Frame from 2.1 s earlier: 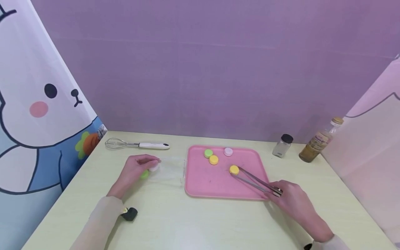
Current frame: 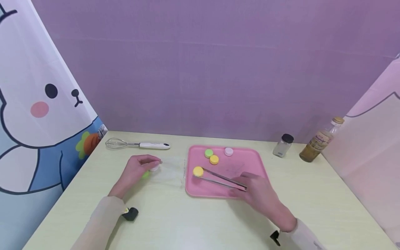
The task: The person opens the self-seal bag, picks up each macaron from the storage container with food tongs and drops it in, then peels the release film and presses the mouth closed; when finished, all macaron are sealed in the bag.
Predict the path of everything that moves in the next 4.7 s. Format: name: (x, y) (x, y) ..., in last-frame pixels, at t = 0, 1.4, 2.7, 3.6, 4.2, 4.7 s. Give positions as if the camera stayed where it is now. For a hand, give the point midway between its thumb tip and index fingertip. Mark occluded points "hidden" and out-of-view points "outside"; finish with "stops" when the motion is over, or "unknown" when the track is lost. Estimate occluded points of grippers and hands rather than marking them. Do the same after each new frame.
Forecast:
metal food tongs: (223, 181) (184, 177) (174, 178) (182, 178) (213, 180) (239, 182)
yellow macaron: (198, 172) (160, 174) (149, 178) stops
right hand: (229, 187) (190, 183) (182, 181) (190, 182) (221, 186) (245, 190)

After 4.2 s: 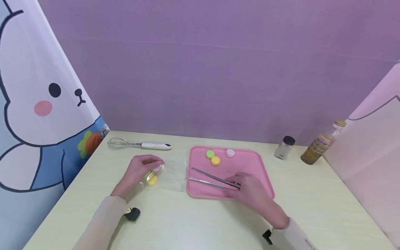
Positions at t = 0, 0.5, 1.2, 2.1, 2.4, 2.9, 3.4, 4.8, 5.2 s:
metal food tongs: (215, 181) (240, 184) (261, 179) (253, 170) (249, 165) (247, 164) (246, 165) (208, 180) (196, 180)
pale pink macaron: (230, 153) (230, 153) (230, 153) (230, 153) (230, 153) (229, 152) (228, 154) (183, 174) (174, 174)
right hand: (222, 187) (246, 192) (269, 187) (259, 177) (255, 174) (252, 171) (253, 172) (214, 186) (203, 185)

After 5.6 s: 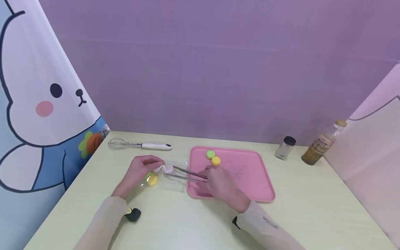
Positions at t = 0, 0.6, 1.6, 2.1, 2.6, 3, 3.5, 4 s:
metal food tongs: (189, 175) (186, 173) (196, 177) (225, 180) (245, 181) (248, 181) (243, 175) (237, 172)
right hand: (196, 181) (191, 179) (203, 183) (231, 188) (252, 191) (255, 189) (250, 183) (242, 180)

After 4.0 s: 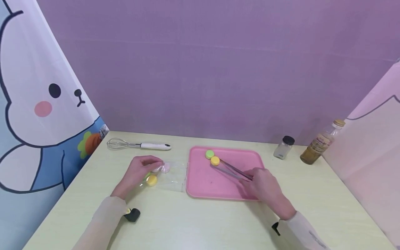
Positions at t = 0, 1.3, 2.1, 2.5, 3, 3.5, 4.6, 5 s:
metal food tongs: (236, 172) (223, 178) (195, 181) (185, 181) (184, 181) (188, 181) (238, 176) (242, 176)
yellow macaron: (215, 160) (201, 168) (173, 176) (164, 176) stops
right hand: (241, 179) (227, 183) (201, 188) (190, 188) (189, 189) (194, 188) (244, 184) (248, 183)

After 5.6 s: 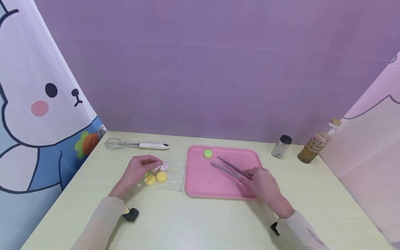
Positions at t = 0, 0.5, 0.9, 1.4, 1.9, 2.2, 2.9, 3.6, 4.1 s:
metal food tongs: (234, 170) (227, 163) (226, 164) (225, 171) (213, 178) (204, 181) (192, 187) (196, 187) (220, 185)
green macaron: (208, 153) (208, 154) (208, 154) (204, 161) (190, 169) (180, 176) (168, 183) stops
right hand: (240, 177) (232, 172) (232, 171) (231, 178) (220, 184) (210, 188) (200, 192) (204, 192) (227, 191)

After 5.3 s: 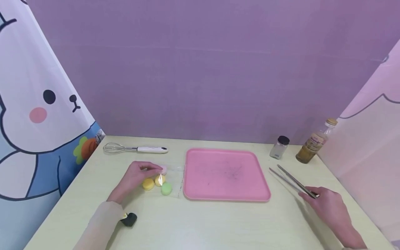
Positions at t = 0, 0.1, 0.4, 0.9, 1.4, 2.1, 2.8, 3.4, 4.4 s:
metal food tongs: (295, 183) (294, 182) (294, 180) (296, 181) (299, 184) (308, 191) stops
yellow macaron: (148, 184) (148, 184) (148, 184) (148, 184) (148, 184) (148, 184) (148, 184) (148, 184) (156, 193)
right hand: (300, 192) (300, 190) (299, 188) (304, 193) (302, 193) (235, 203) (179, 206) (171, 196) (177, 202)

